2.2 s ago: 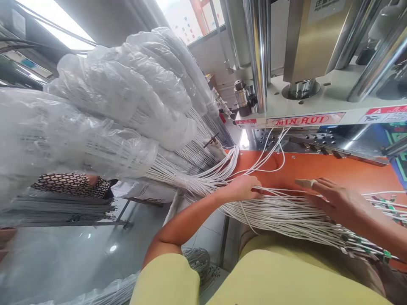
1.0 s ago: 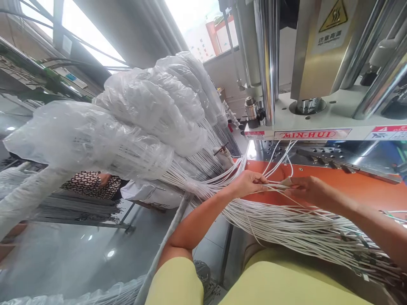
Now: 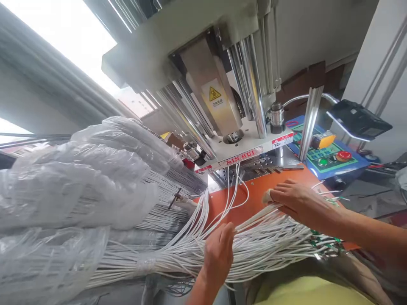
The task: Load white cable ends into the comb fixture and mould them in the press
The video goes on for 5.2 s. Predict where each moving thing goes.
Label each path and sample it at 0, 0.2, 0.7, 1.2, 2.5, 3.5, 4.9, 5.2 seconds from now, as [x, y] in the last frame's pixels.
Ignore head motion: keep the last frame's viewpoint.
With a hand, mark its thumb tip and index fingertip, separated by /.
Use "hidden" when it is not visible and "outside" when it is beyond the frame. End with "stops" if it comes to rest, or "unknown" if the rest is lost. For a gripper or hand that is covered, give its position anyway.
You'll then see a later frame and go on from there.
metal comb fixture: [275, 169] [275, 169] [275, 169] [275, 169] [271, 166] [268, 176] stops
bunch of white cables: [253, 219] [253, 227] [251, 222] [259, 213] [258, 204] [261, 218] [257, 205] [259, 213]
left hand: [229, 230]/[234, 225] [237, 231]/[241, 233] [228, 240]/[232, 243] [236, 251]/[236, 262] [266, 176]/[265, 183] [272, 188]/[273, 189] [262, 176]/[261, 177] [266, 183]/[268, 183]
right hand: [271, 202]/[272, 206] [267, 208]/[274, 216] [272, 197]/[277, 203] [282, 176]/[282, 178] [286, 163]/[280, 165] [280, 182]/[270, 178] [275, 186]/[268, 173] [274, 186]/[268, 173]

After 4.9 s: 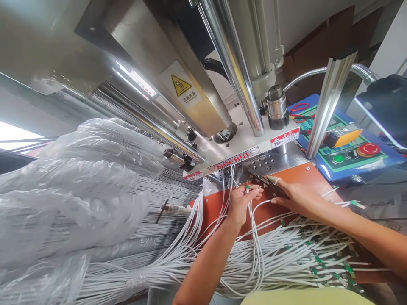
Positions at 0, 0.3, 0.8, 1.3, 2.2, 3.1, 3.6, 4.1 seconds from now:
bunch of white cables: [253, 225] [256, 233] [258, 233] [253, 221] [253, 225] [255, 225] [251, 219] [252, 221]
left hand: [260, 189]/[260, 187] [265, 195]/[268, 194] [265, 194]/[269, 194] [251, 185]/[255, 185] [253, 190]/[259, 188] [257, 188]/[260, 186] [247, 186]/[247, 183] [251, 184]/[255, 184]

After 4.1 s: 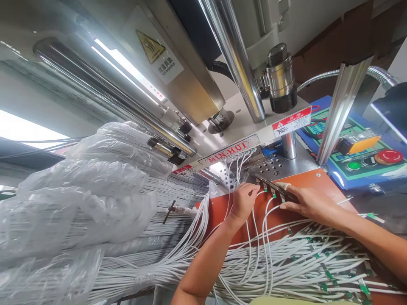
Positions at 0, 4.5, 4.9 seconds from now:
metal comb fixture: [275, 188] [284, 207] [284, 207]
metal comb fixture: hidden [253, 158] [294, 176]
bunch of white cables: [235, 174] [232, 205] hidden
bunch of white cables: [258, 227] [255, 238] [255, 238]
left hand: [257, 189]/[262, 190] [242, 199]/[242, 205] unknown
right hand: [283, 203]/[276, 186] [256, 155]/[260, 156] [321, 180]/[332, 186]

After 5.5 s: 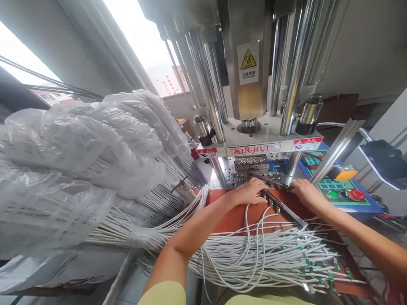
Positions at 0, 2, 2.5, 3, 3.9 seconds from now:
metal comb fixture: [282, 207] hidden hidden [257, 161] [252, 162]
metal comb fixture: [275, 182] hidden [268, 177] stops
bunch of white cables: [258, 227] [242, 188] [242, 197] [242, 198] [242, 190]
left hand: [265, 200]/[269, 188] [240, 161]/[241, 160] [254, 166]/[257, 166] [251, 171]/[253, 167] [233, 170]/[243, 160]

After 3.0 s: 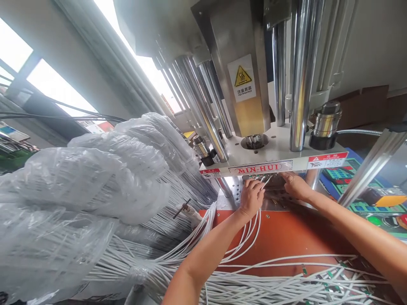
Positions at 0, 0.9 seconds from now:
bunch of white cables: [254, 222] [253, 212]
left hand: [262, 189]/[265, 184] [242, 187]/[252, 175]

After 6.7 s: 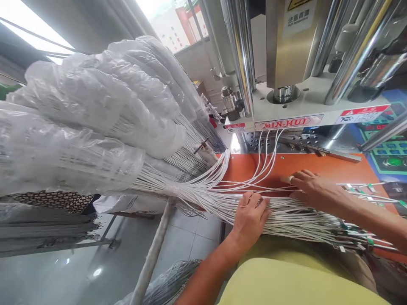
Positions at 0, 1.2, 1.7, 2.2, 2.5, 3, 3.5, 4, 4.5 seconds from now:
bunch of white cables: [273, 190] [266, 173] [286, 183] [288, 184] [306, 197] [330, 175] [335, 165] [318, 186] [324, 182]
left hand: [272, 210]/[271, 201] [270, 206]/[264, 204] [284, 194]/[283, 172] [282, 204]/[274, 208] [314, 203]/[307, 202] [322, 177]/[319, 192] [332, 174]/[328, 183] [348, 176]/[336, 187] [341, 167]/[328, 179]
right hand: [293, 189]/[286, 185] [291, 169]/[290, 172] [296, 182]/[299, 184] unknown

